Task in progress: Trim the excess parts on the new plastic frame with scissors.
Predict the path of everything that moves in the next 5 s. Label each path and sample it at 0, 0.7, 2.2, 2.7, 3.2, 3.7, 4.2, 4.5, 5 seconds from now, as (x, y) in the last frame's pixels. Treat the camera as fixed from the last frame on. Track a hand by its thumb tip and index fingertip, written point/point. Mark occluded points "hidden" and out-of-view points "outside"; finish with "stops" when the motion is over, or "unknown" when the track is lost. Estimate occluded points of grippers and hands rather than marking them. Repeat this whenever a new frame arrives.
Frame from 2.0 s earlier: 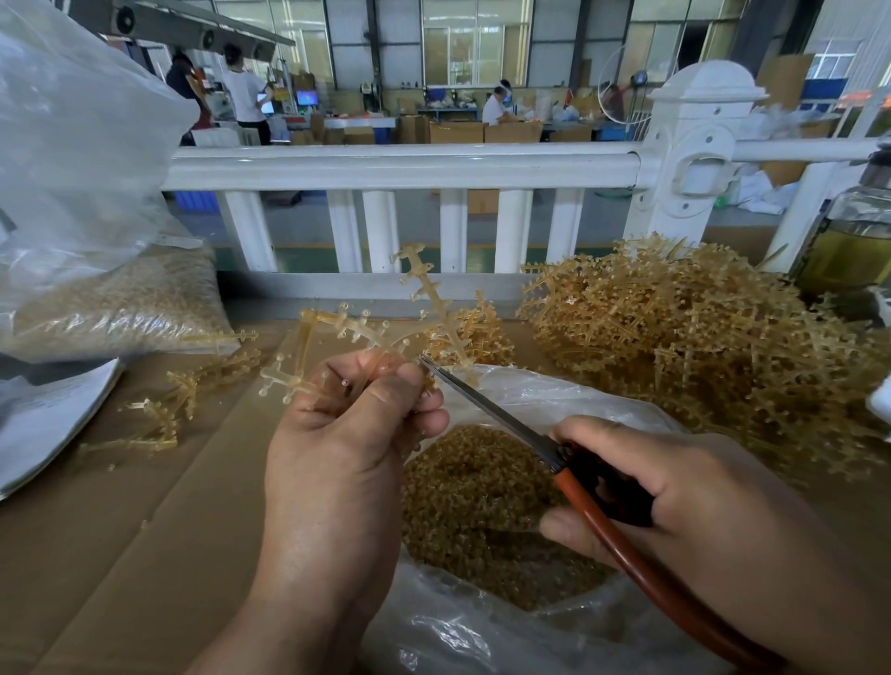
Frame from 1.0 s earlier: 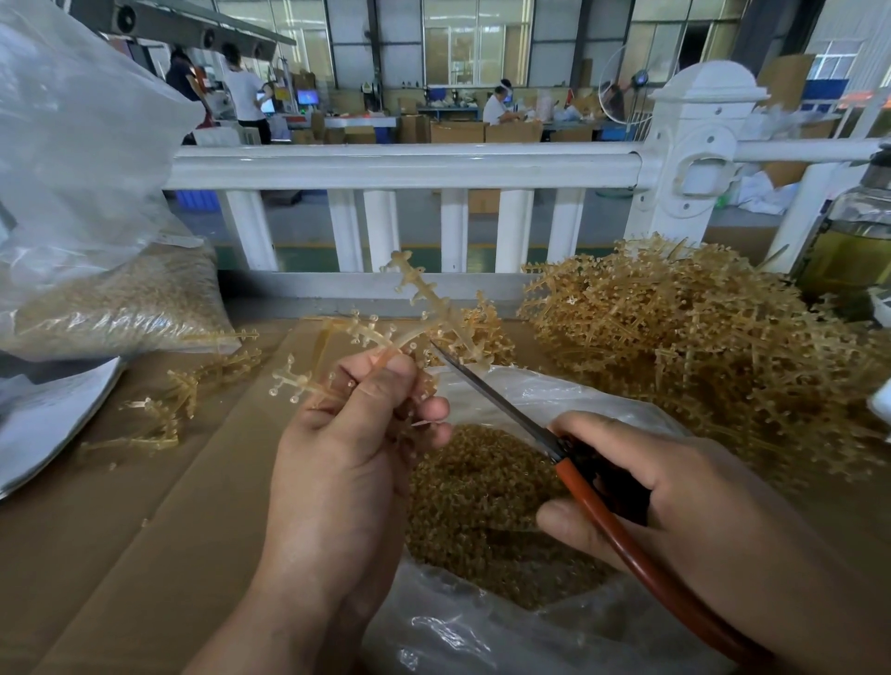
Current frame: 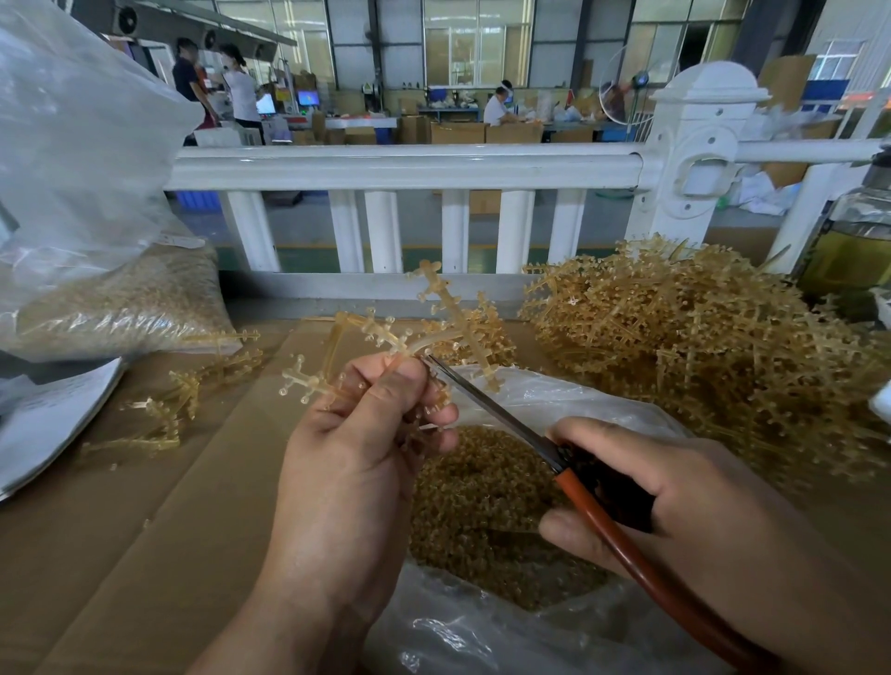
left hand: (419, 368)/(426, 382) (427, 374)/(422, 379) (403, 357)/(419, 375) (414, 370)/(408, 378) (430, 378)/(425, 383) (427, 376)/(425, 383) (426, 375)/(427, 374) stops
right hand: (546, 549)/(523, 436) (544, 544)/(524, 441) (542, 561)/(510, 431) (545, 541)/(523, 435) (535, 530)/(528, 424) (532, 530)/(535, 425) (530, 531)/(532, 428) (544, 531)/(534, 424) (536, 533)/(536, 417)

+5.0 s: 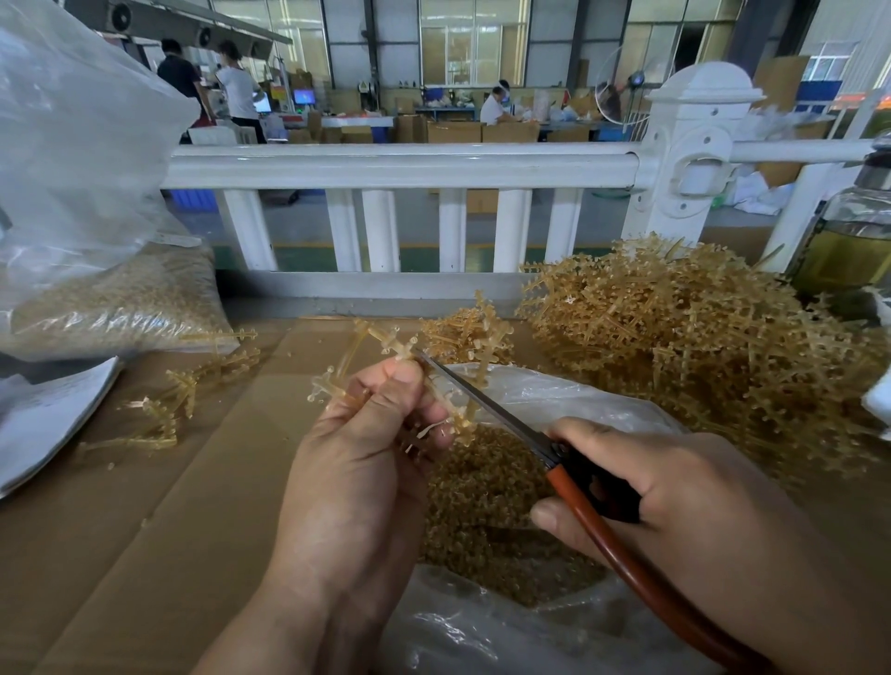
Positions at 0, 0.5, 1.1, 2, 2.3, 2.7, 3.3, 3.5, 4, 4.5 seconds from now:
orange-handled scissors: (557, 473) (553, 471) (552, 471) (540, 476) (539, 476) (543, 473) stops
left hand: (420, 371)/(421, 369) (421, 375)/(422, 377) (411, 363)/(421, 385) (414, 368)/(419, 388) (410, 365)/(420, 384) (412, 367)/(426, 388) stops
right hand: (536, 529)/(535, 415) (520, 527)/(529, 446) (527, 524)/(521, 436) (512, 530)/(512, 440) (506, 533)/(512, 472) (519, 531)/(519, 453) (510, 524)/(512, 445) (513, 523)/(510, 445) (516, 524)/(514, 435) (521, 520)/(522, 439)

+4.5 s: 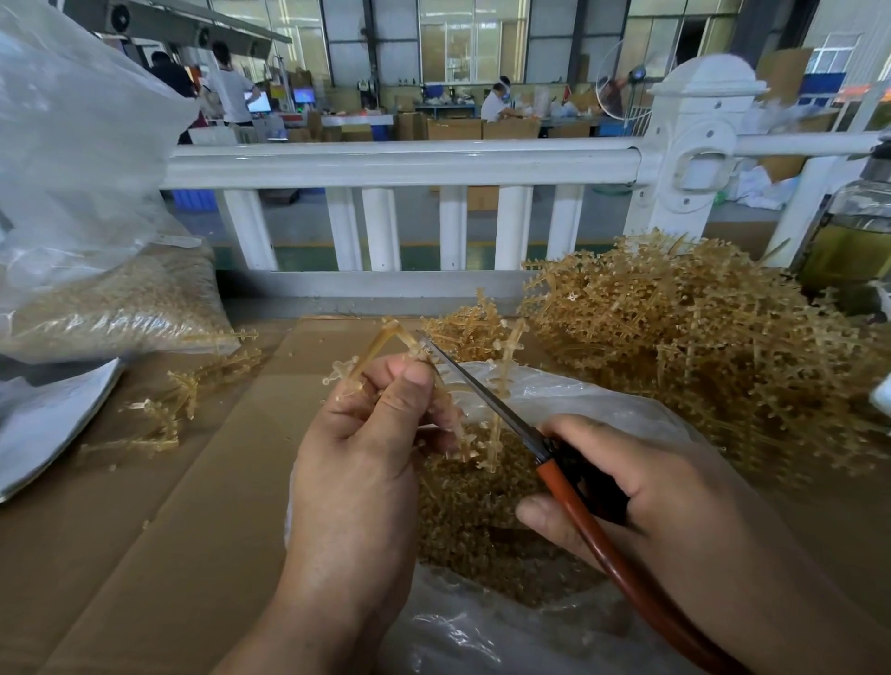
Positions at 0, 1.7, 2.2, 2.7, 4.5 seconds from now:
branched amber plastic frame: (425, 359) (449, 361) (380, 310) hidden hidden
left hand: (421, 367)/(432, 394) (420, 360)/(419, 377) (366, 345)/(359, 348) unknown

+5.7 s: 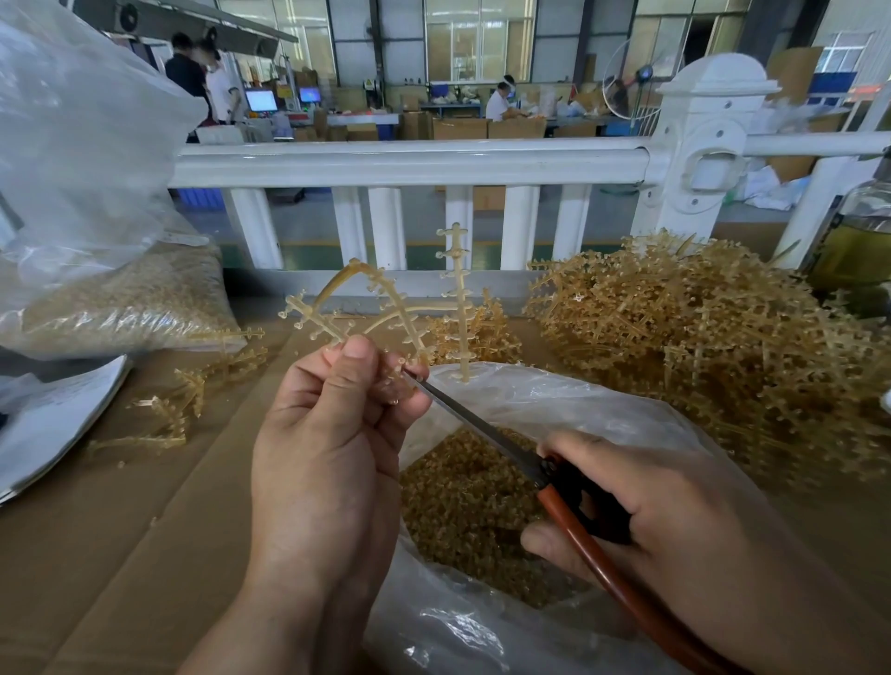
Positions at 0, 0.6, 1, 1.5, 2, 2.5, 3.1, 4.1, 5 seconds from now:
branched amber plastic frame: (398, 312) (401, 311) (397, 310) (409, 307) (417, 312) (411, 311) (426, 316) (435, 317) (449, 319)
left hand: (363, 339)/(372, 355) (363, 341)/(366, 354) (360, 339)/(365, 351) (373, 341)/(378, 354) (379, 343)/(385, 363) (375, 343)/(381, 361) (394, 349)/(396, 359) (400, 352)/(403, 363) (418, 359)/(424, 365)
right hand: (541, 542)/(531, 458) (544, 552)/(528, 441) (528, 548)/(522, 456) (543, 538)/(530, 458) (543, 546)/(531, 462) (532, 542)/(531, 461) (529, 537)/(526, 446) (523, 533)/(537, 470) (542, 537)/(534, 442)

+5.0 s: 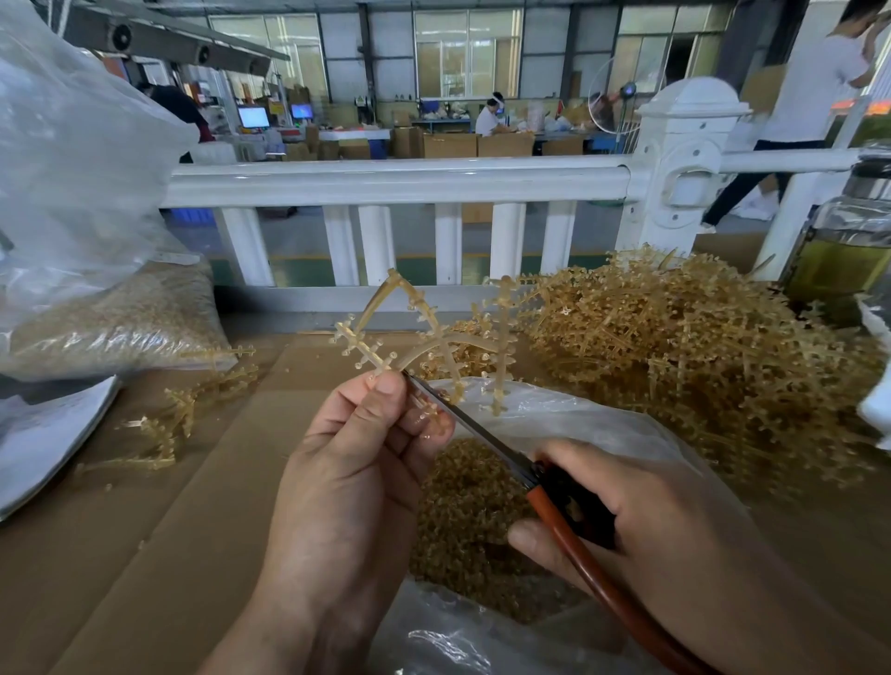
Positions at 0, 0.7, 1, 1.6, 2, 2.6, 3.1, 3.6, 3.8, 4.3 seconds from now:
branched amber plastic frame: (433, 340) (431, 342) (430, 349) (443, 377) (452, 381) stops
left hand: (403, 379)/(408, 385) (402, 378)/(409, 388) (395, 376)/(402, 389) (395, 387)/(403, 389) (408, 390)/(407, 399) (410, 393)/(416, 402) (407, 388)/(413, 398) (409, 390)/(415, 398) stops
right hand: (523, 556)/(519, 458) (509, 549)/(517, 465) (527, 555)/(512, 461) (521, 553)/(514, 472) (536, 556)/(516, 470) (524, 554)/(523, 464) (543, 542)/(524, 448) (529, 545)/(525, 446) (524, 536)/(525, 458) (522, 534)/(531, 459)

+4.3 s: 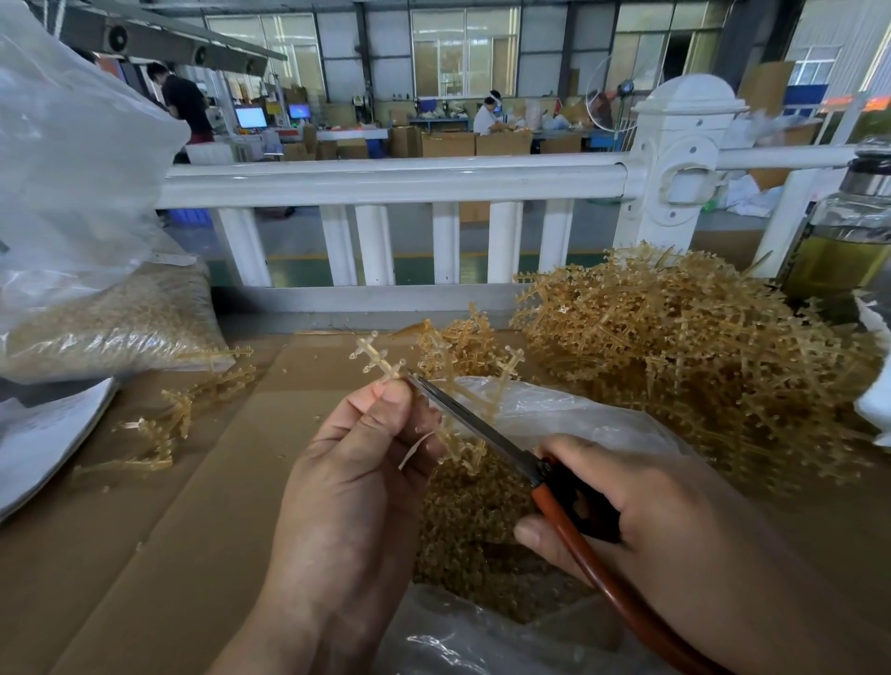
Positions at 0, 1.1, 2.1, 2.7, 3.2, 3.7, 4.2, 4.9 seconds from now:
branched amber plastic frame: (443, 383) (442, 381) (443, 385) (442, 386) (445, 386) (448, 385) (451, 387) (462, 389)
left hand: (406, 389)/(415, 396) (407, 387)/(414, 394) (405, 387)/(408, 394) (404, 391)/(410, 397) (404, 392)/(411, 402) (411, 390)/(416, 402) (408, 391)/(413, 405) (423, 397)/(426, 406)
right hand: (515, 533)/(526, 458) (524, 532)/(525, 452) (502, 540)/(520, 458) (504, 538)/(513, 452) (508, 536)/(525, 475) (510, 529)/(523, 478) (506, 537)/(517, 475) (512, 534)/(520, 451)

